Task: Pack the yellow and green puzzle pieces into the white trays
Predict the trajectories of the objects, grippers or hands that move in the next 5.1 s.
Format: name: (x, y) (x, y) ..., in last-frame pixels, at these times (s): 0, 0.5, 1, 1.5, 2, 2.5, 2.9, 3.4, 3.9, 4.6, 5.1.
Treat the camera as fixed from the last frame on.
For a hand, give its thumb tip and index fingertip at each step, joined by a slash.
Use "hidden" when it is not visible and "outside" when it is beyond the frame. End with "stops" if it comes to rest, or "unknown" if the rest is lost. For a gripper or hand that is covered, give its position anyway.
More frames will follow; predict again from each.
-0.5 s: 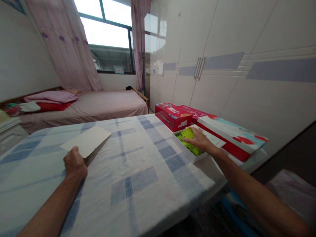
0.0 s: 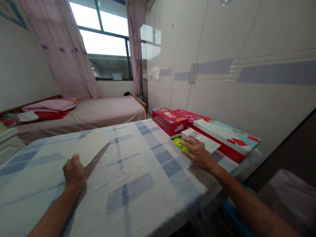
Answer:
white printed card lid: hidden (111, 140) (144, 148) (146, 149) (161, 150) (168, 150) (187, 140) (187, 142) (170, 144) (158, 162) (158, 162)
right hand: (183, 151)/(180, 145) (185, 146)/(185, 140) (189, 156)/(188, 148) (191, 155)/(189, 149) (154, 170)/(153, 149) (158, 168)/(161, 141) (184, 147)/(194, 137) (181, 150)/(192, 145) (172, 154)/(177, 140) (190, 148)/(187, 146) (186, 143)/(184, 144)

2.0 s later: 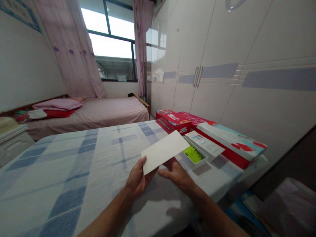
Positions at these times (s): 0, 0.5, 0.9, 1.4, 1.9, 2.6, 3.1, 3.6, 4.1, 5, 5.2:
white printed card lid: (164, 151) (172, 151) (191, 142) (191, 145) (173, 145) (161, 163) stops
notched lime green puzzle piece: hidden hidden hidden hidden hidden hidden (190, 146) (194, 140) hidden hidden hidden
left hand: (147, 158)/(151, 152) (152, 159)/(162, 158) (146, 153)/(158, 156) (146, 153)/(158, 156) (152, 157)/(161, 159) (153, 159)/(158, 159) stops
right hand: (158, 171)/(158, 149) (162, 168)/(165, 142) (188, 150)/(198, 140) (184, 152)/(196, 148) (176, 156)/(180, 142) (193, 151)/(190, 148) (189, 145)/(188, 146) (194, 134)/(193, 136) (184, 150)/(184, 145) (191, 145)/(190, 146) (191, 142)/(190, 143)

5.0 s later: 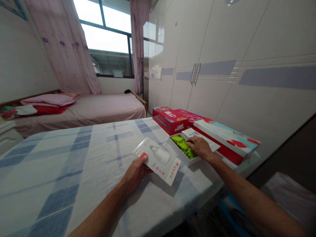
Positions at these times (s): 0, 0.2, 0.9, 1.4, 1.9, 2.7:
white printed card lid: (157, 160) (158, 160) (158, 158) (156, 157) (189, 141) (186, 146)
right hand: (187, 142)/(186, 143) (188, 139)/(187, 140) (182, 140)/(178, 139) (159, 181)/(163, 153) (186, 150)/(193, 140) (176, 152)/(181, 141)

